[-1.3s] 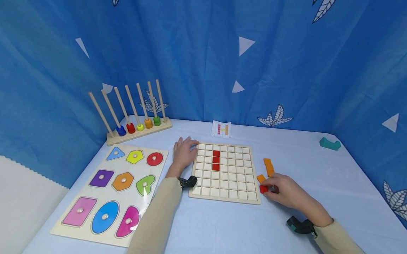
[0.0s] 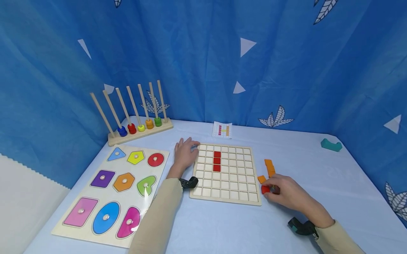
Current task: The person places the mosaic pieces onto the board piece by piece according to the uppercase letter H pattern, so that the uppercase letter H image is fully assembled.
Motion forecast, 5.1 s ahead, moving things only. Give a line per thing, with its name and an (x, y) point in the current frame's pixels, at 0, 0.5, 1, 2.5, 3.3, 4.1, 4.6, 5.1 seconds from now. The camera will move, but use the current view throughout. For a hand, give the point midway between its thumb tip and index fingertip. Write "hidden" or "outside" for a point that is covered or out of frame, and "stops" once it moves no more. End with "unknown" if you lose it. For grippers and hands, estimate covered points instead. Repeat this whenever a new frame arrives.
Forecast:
red square mosaic tile: (266, 189) (264, 185) (251, 177) (218, 173) stops
right hand: (264, 194) (262, 189) (249, 181) (215, 176) stops

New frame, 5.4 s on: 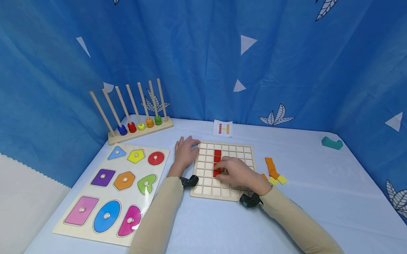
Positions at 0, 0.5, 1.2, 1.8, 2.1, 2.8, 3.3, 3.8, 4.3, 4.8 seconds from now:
red square mosaic tile: hidden hidden (276, 197) (276, 197) (276, 197) (277, 194) (277, 194) (276, 192) (276, 191) (271, 188)
right hand: (215, 175) (216, 175) (246, 178) (268, 190) (271, 194) (275, 200) (276, 200) (276, 197) (274, 196) (269, 192)

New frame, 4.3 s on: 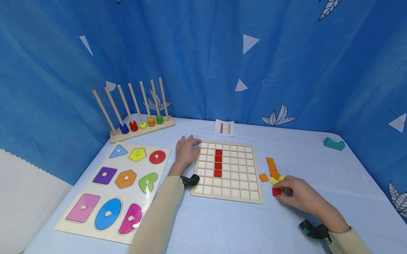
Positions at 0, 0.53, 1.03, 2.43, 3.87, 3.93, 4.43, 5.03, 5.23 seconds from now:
red square mosaic tile: (277, 191) (271, 188) (257, 180) (219, 178) (217, 181) stops
right hand: (275, 197) (270, 192) (256, 184) (217, 181) (216, 185) stops

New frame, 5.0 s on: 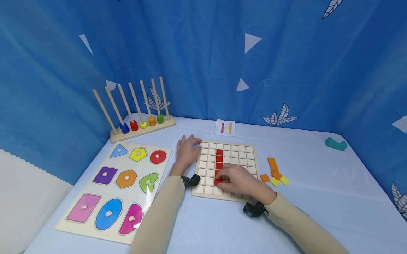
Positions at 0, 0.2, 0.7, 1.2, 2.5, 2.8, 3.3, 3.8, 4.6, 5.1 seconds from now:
right hand: (217, 184) (217, 185) (217, 185) (217, 184) (217, 185) (217, 185) (217, 185) (216, 184) (238, 179) (264, 179)

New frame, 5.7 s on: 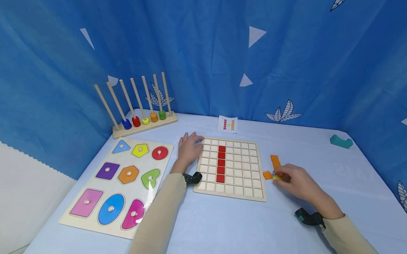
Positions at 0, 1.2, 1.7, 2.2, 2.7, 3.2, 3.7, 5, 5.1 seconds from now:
yellow square mosaic tile: (277, 178) (278, 180) (278, 180) (278, 180) (278, 180) (276, 177) (255, 167) (230, 163) (230, 163)
right hand: (274, 181) (278, 185) (277, 185) (277, 184) (277, 184) (275, 180) (255, 171) (229, 166) (229, 166)

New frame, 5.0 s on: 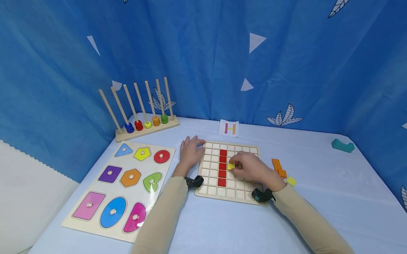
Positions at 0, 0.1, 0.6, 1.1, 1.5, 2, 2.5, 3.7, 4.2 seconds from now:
right hand: (230, 169) (230, 169) (230, 169) (231, 169) (231, 169) (231, 169) (252, 170) (288, 183) (290, 183)

